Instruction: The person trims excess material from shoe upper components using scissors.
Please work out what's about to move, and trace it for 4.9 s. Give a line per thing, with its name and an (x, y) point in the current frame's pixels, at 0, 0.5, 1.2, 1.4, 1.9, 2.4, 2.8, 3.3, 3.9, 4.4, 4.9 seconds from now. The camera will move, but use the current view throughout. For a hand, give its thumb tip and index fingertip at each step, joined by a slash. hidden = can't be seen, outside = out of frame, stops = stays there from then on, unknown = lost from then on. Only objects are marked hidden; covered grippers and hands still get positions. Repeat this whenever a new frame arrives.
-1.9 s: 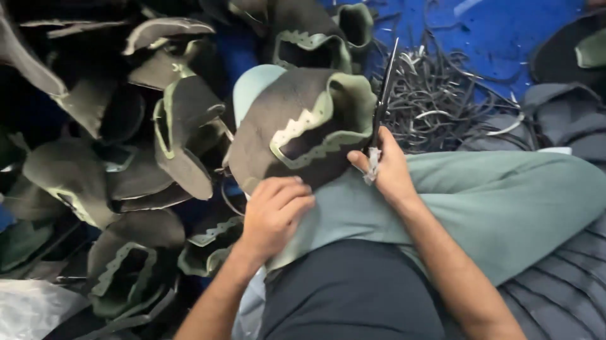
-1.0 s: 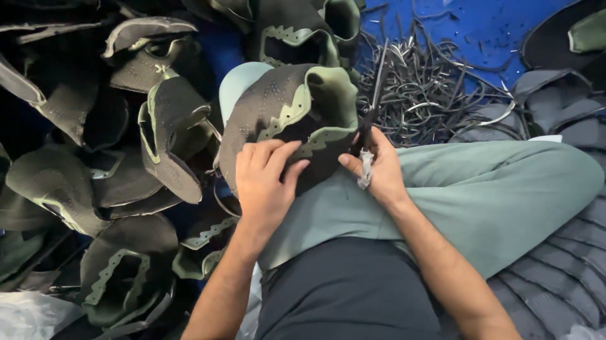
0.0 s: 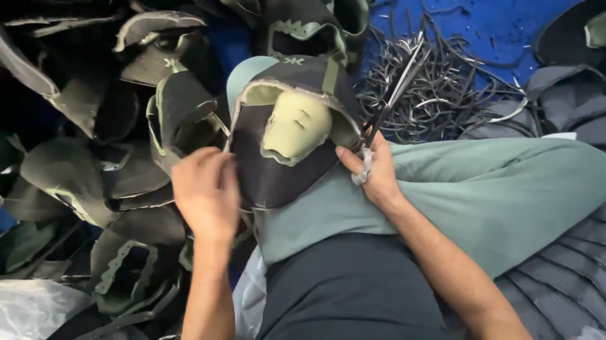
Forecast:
black-handled scissors: (382, 113) (391, 112) (389, 139) (385, 140) (374, 142) (377, 141) (346, 148) (286, 98) (362, 178) (346, 188) (323, 174)
dark shoe upper with green lining: (294, 132) (298, 129) (456, 65) hidden hidden hidden hidden hidden hidden hidden hidden
dark shoe upper with green lining: (301, 30) (301, 30) (301, 30) (301, 30) (301, 30) outside outside (93, 39) (288, 122) (296, 115) (299, 112)
left hand: (231, 163)/(230, 157) (282, 190)/(271, 177) (451, 49)/(445, 36) outside (278, 69)/(277, 25) outside outside (171, 106)/(87, 93) (251, 108)/(214, 79) (289, 156)/(290, 147) (266, 139)/(265, 139)
right hand: (337, 150)/(346, 127) (344, 149)/(352, 131) (388, 127)/(371, 135) (369, 139)/(359, 137) (384, 129)/(376, 139) (386, 129)/(376, 138) (383, 187)/(334, 178) (301, 106)/(301, 136) (364, 228)/(361, 213) (396, 213)/(360, 224) (363, 205)/(356, 219)

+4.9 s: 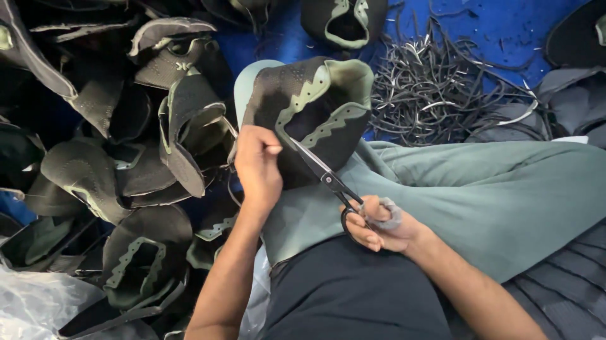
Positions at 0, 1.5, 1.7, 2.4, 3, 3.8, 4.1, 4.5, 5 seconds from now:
black-handled scissors: (329, 179) (378, 181) (362, 187) (312, 183) (301, 177) (311, 179) (326, 196) (377, 149) (350, 174)
dark shoe upper with green lining: (305, 118) (270, 99) (278, 108) (280, 105) (282, 109) (278, 116) (284, 127) (276, 84) (291, 121)
left hand: (273, 145)/(272, 145) (270, 177)/(274, 165) (285, 182)/(279, 165) (262, 140)/(257, 137) (241, 125)/(241, 121) (237, 134)/(197, 105) (241, 135)/(223, 111) (194, 178)/(193, 166) (288, 186)/(283, 173)
right hand: (367, 211)/(362, 224) (371, 234)/(362, 219) (362, 239)/(355, 226) (351, 209)/(343, 229) (337, 204)/(333, 225) (333, 210)/(336, 221) (350, 227)/(346, 241) (383, 188)/(370, 201) (388, 215)/(362, 217)

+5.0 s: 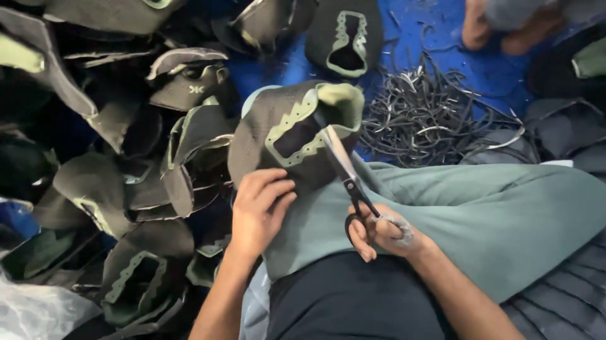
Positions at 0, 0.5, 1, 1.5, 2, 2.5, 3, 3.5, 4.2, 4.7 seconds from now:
black-handled scissors: (351, 185) (346, 142) (402, 131) (396, 139) (391, 146) (390, 145) (380, 151) (372, 157) (371, 158) (389, 141)
dark shoe upper with green lining: (295, 134) (292, 138) (316, 134) (314, 144) (308, 147) (339, 120) hidden hidden hidden hidden
dark shoe upper with green lining: (346, 36) (346, 36) (346, 36) (346, 36) (346, 36) (346, 36) (346, 36) (346, 36) (354, 18) (284, 143)
left hand: (291, 195)/(287, 182) (262, 172)/(226, 145) (290, 219)/(297, 202) (294, 177)/(296, 165) (203, 157)/(199, 153) (312, 92)/(310, 64) (478, 160)/(504, 123) (260, 78)/(245, 47) (336, 50)/(319, 21) (340, 182)/(341, 162)
right hand: (387, 224)/(362, 227) (347, 182)/(342, 188) (354, 163)/(366, 152) (349, 170)/(353, 158) (347, 171)/(354, 160) (370, 155)/(351, 158) (377, 147)/(355, 150) (378, 151)/(368, 161) (378, 148)/(365, 156) (342, 174)/(349, 155)

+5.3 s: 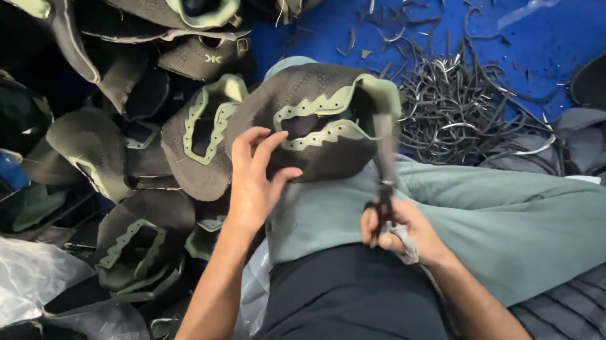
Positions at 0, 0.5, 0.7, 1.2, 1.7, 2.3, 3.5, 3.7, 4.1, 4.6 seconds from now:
black-handled scissors: (385, 187) (319, 179) (321, 176) (375, 162) (364, 191) (331, 184) (303, 134) (312, 139) (326, 175) (325, 176)
dark shoe upper with green lining: (312, 123) (322, 122) (320, 121) (322, 117) (325, 108) (323, 107) (331, 113) (325, 117) (332, 119) (323, 116)
left hand: (298, 172)/(282, 134) (259, 134)/(260, 137) (238, 133)/(241, 138) (275, 129)/(248, 107) (302, 190)/(294, 169) (291, 140)/(289, 138) (257, 115)/(258, 118) (255, 117)/(257, 120) (298, 100)/(305, 83) (240, 95)/(240, 92)
right hand: (377, 236)/(378, 218) (352, 220)/(342, 227) (348, 201)/(343, 215) (377, 213)/(362, 207) (370, 242)/(368, 239) (368, 215)/(359, 234) (346, 160)/(317, 192) (334, 166)/(327, 186) (339, 212)/(341, 223) (343, 211)/(342, 219)

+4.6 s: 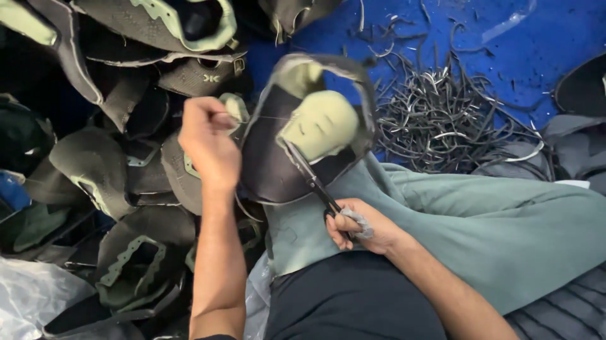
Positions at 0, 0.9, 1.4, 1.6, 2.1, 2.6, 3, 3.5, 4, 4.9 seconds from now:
black-handled scissors: (315, 185) (332, 186) (335, 193) (325, 191) (309, 159) (313, 182) (311, 182) (312, 185) (389, 173) (483, 228)
dark shoe upper with green lining: (308, 127) (309, 132) (309, 129) (307, 130) (313, 128) (312, 130) (312, 130) (313, 129) (306, 183) (383, 201)
left hand: (227, 113)/(227, 110) (262, 115)/(261, 114) (277, 117)/(282, 103) (272, 119)/(271, 114) (279, 123)/(276, 119) (219, 114)/(221, 121) (251, 123)/(229, 98) (278, 96)/(249, 57) (295, 131)/(306, 103) (398, 152)/(409, 132)
right hand: (334, 218)/(335, 227) (349, 224)/(348, 235) (356, 228)/(352, 239) (355, 239)/(344, 241) (312, 204)/(318, 212) (321, 223)/(331, 233) (322, 222)/(329, 233) (319, 225)/(329, 233) (384, 215)/(418, 191) (419, 245)/(445, 217)

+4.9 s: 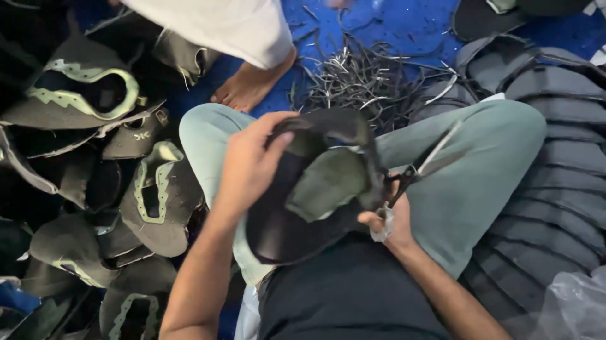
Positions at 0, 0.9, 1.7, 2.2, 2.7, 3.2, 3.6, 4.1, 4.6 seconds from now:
black-handled scissors: (409, 176) (403, 108) (344, 107) (349, 114) (337, 117) (335, 105) (349, 117) (333, 115) (297, 174)
dark shoe upper with green lining: (317, 184) (307, 126) (262, 117) (265, 127) (257, 136) (254, 149) (258, 145) (256, 144) (253, 140)
left hand: (290, 136)/(293, 116) (172, 166)/(168, 172) (135, 210)/(134, 201) (114, 169)/(114, 172) (213, 142)/(187, 114) (227, 197)/(222, 185) (242, 177)/(226, 142) (239, 147)/(238, 144) (245, 146)/(242, 144)
right hand: (357, 212)/(377, 178) (349, 136)/(360, 125) (302, 127)/(310, 122) (308, 140)/(318, 129) (295, 147)/(304, 136) (295, 138)/(303, 128) (324, 133)/(318, 138) (296, 150)/(306, 136) (320, 201)/(323, 217)

